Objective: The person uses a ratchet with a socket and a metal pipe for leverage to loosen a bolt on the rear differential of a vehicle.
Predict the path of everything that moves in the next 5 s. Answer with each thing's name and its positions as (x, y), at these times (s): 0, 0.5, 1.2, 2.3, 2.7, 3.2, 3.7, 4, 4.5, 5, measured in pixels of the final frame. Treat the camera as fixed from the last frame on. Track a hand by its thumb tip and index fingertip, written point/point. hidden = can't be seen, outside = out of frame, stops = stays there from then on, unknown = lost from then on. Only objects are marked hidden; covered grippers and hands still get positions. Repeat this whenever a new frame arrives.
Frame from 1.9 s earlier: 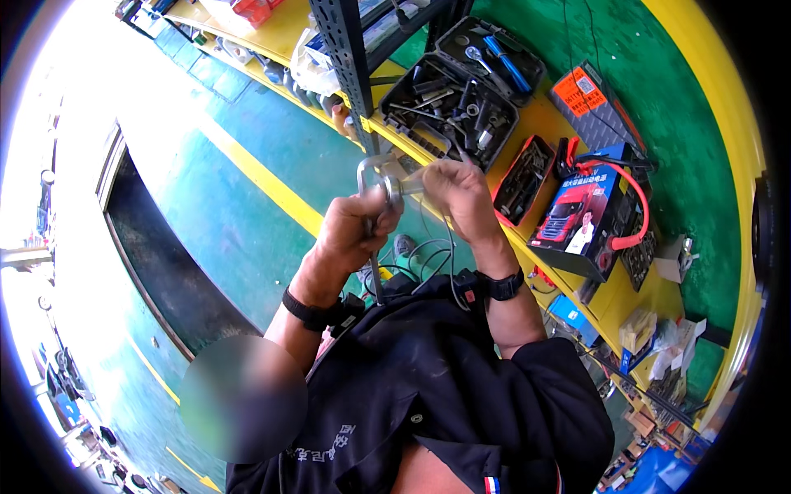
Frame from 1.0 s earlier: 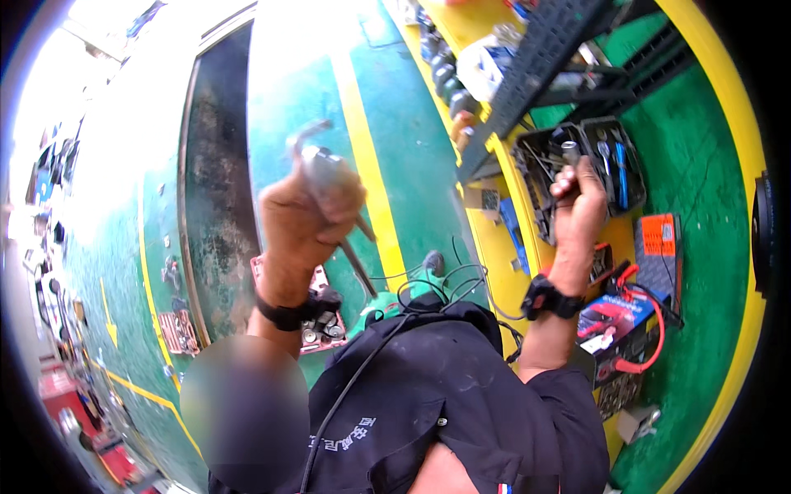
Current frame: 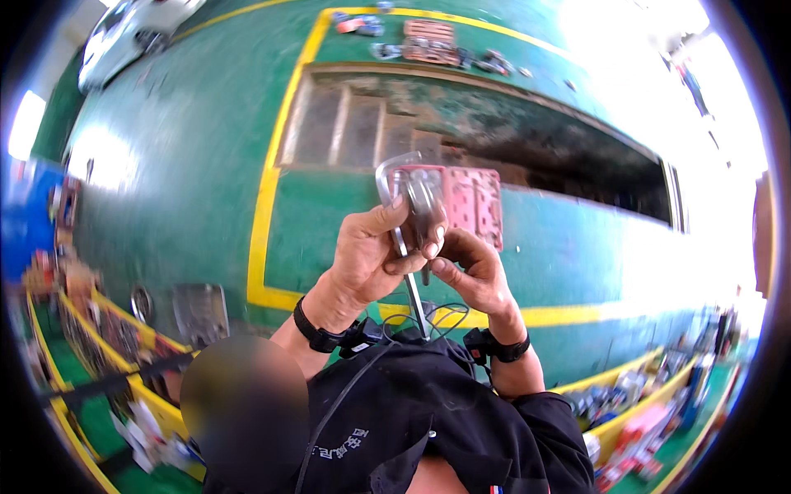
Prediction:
L-shaped steel hex key: (398, 237) (160, 192) (118, 123) (167, 12) outside outside outside outside outside outside
chrome ratchet wrench: (423, 225) (174, 172) (140, 106) (177, 9) outside outside outside outside outside outside
left hand: (395, 199)/(438, 211) (157, 166)/(172, 154) (119, 115)/(124, 115) (170, 10)/(172, 11) outside outside outside outside outside outside
right hand: (435, 265)/(430, 245) (186, 178)/(187, 188) (141, 104)/(148, 108) (177, 9)/(180, 10) outside outside outside outside outside outside

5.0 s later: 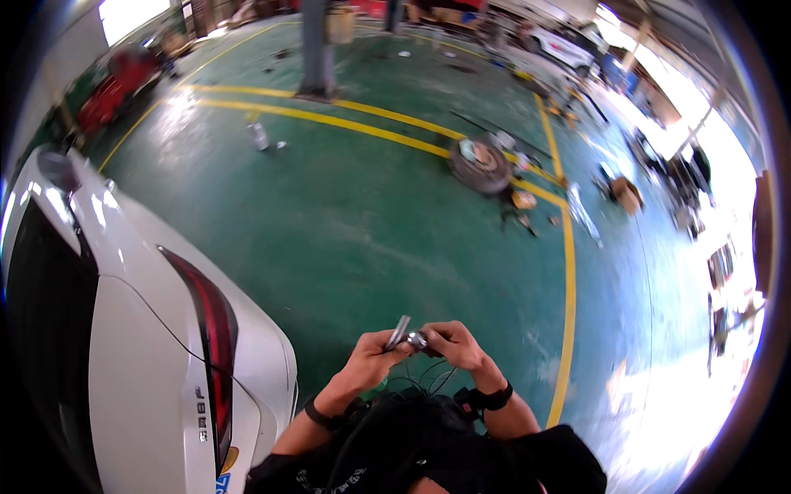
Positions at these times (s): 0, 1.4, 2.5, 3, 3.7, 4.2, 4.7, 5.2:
L-shaped steel hex key: (394, 338) (210, 72) (196, 46) (203, 37) (211, 29) (196, 37) (222, 22) (254, 6)
chrome ratchet wrench: (421, 343) (219, 69) (201, 45) (207, 37) (214, 28) (224, 20) (236, 17) (256, 6)
left hand: (408, 342)/(411, 345) (214, 69)/(215, 72) (199, 45)/(198, 47) (210, 36)/(210, 37) (212, 28)/(212, 30) (197, 37)/(198, 37) (224, 22)/(225, 23) (255, 5)/(256, 6)
right hand: (423, 330)/(421, 346) (219, 67)/(220, 73) (202, 42)/(199, 46) (204, 32)/(205, 33) (212, 27)/(213, 29) (222, 21)/(223, 22) (235, 17)/(236, 18) (255, 6)/(255, 7)

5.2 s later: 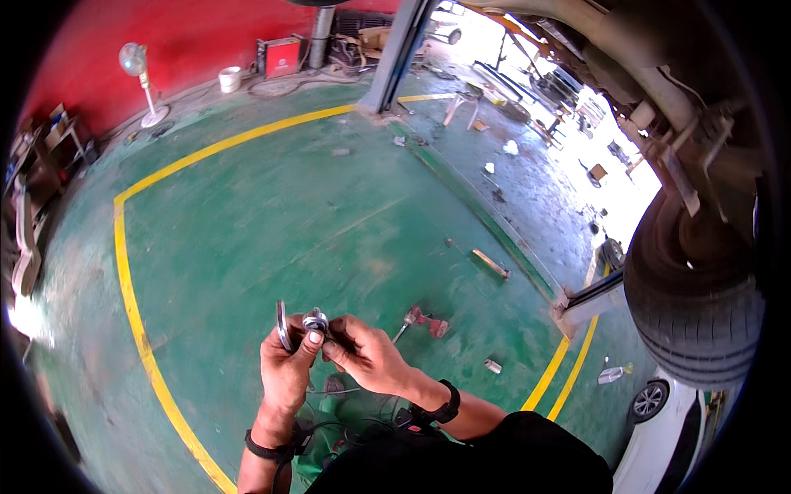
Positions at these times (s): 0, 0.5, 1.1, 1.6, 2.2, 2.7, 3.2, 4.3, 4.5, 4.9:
L-shaped steel hex key: (285, 340) (342, 56) outside outside outside outside outside outside outside outside
chrome ratchet wrench: (326, 333) (378, 88) outside outside outside stops
left hand: (318, 332)/(319, 327) (373, 49)/(381, 62) outside outside outside outside outside outside outside outside
right hand: (327, 346)/(330, 340) (370, 117)/(369, 126) (429, 2)/(428, 9) outside outside/(420, 1) outside/(424, 10) outside/(414, 1) outside/(421, 9) outside/(421, 9) outside/(427, 3)

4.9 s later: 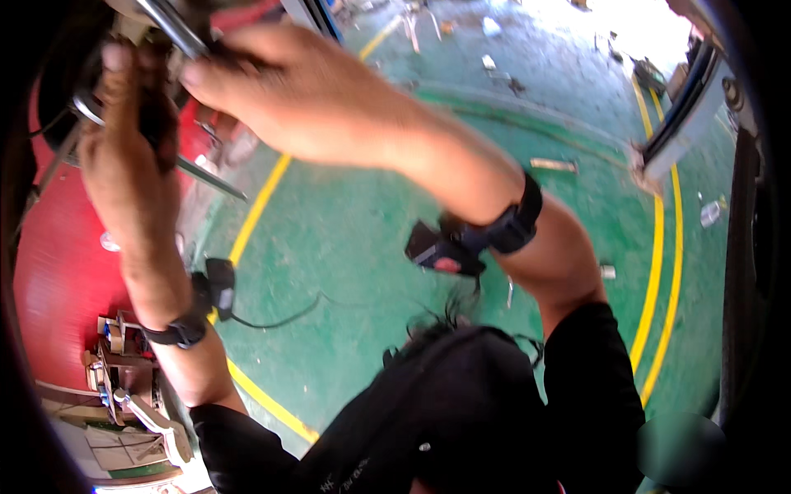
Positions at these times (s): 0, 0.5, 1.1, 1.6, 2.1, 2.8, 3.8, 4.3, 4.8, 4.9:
L-shaped steel hex key: (154, 151) (186, 159) (214, 166) (230, 247) (291, 387) (298, 385) (286, 373) (287, 338) (293, 329) (307, 317)
chrome ratchet wrench: (179, 32) hidden hidden hidden hidden hidden hidden hidden (292, 201) (360, 251)

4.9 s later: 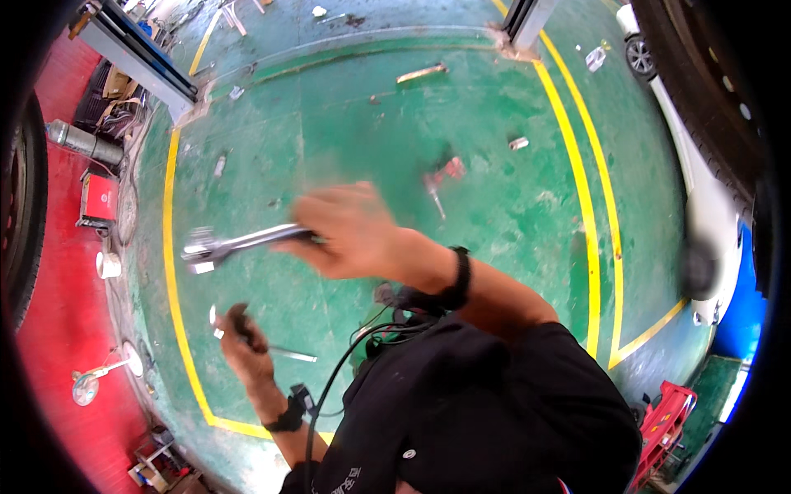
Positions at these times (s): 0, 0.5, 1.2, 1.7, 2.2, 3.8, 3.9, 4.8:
L-shaped steel hex key: (260, 345) (463, 299) (634, 315) (686, 218) (683, 124) outside outside outside
chrome ratchet wrench: (257, 238) (500, 299) (630, 329) (685, 229) (686, 132) outside outside outside
left hand: (218, 315)/(243, 307) (480, 270)/(484, 270) (636, 329)/(628, 319) (689, 229)/(685, 228) (688, 131)/(686, 130) outside outside outside
right hand: (279, 251)/(317, 231) (498, 313)/(512, 321) (635, 331)/(625, 332) (687, 232)/(682, 232) (689, 133)/(684, 131) outside outside outside

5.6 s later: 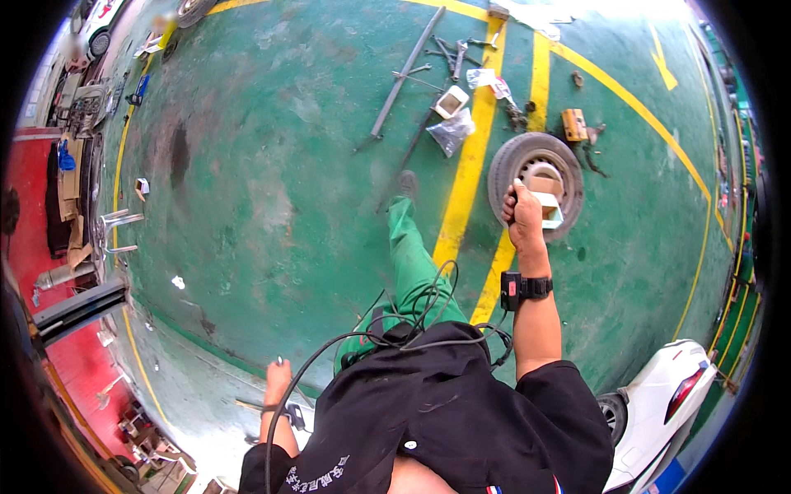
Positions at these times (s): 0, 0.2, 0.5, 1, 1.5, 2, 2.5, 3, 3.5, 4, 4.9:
L-shaped steel hex key: (279, 363) (264, 344) (244, 313) (215, 263) (194, 217) (285, 63) (413, 122) (551, 235) (584, 377) (535, 445) outside
long gray metal pipe: (407, 69) (407, 69) (407, 69) (400, 93) (424, 45) (461, 306) (437, 433) (425, 462) (390, 434) outside outside
left hand: (286, 360)/(285, 368) (287, 363)/(289, 371) (272, 348)/(272, 351) (224, 303)/(229, 314) (204, 219)/(199, 226) (293, 66)/(284, 68) (438, 128)/(426, 120) (558, 255)/(555, 240) (580, 389)/(585, 381) (532, 449)/(534, 446) outside
right hand: (517, 180)/(512, 192) (454, 140)/(453, 152) (391, 133)/(402, 139) (375, 135)/(383, 137) (399, 105)/(401, 115) (366, 363)/(365, 375) (371, 432)/(370, 433) (399, 469)/(389, 470) (389, 449)/(386, 447) outside outside

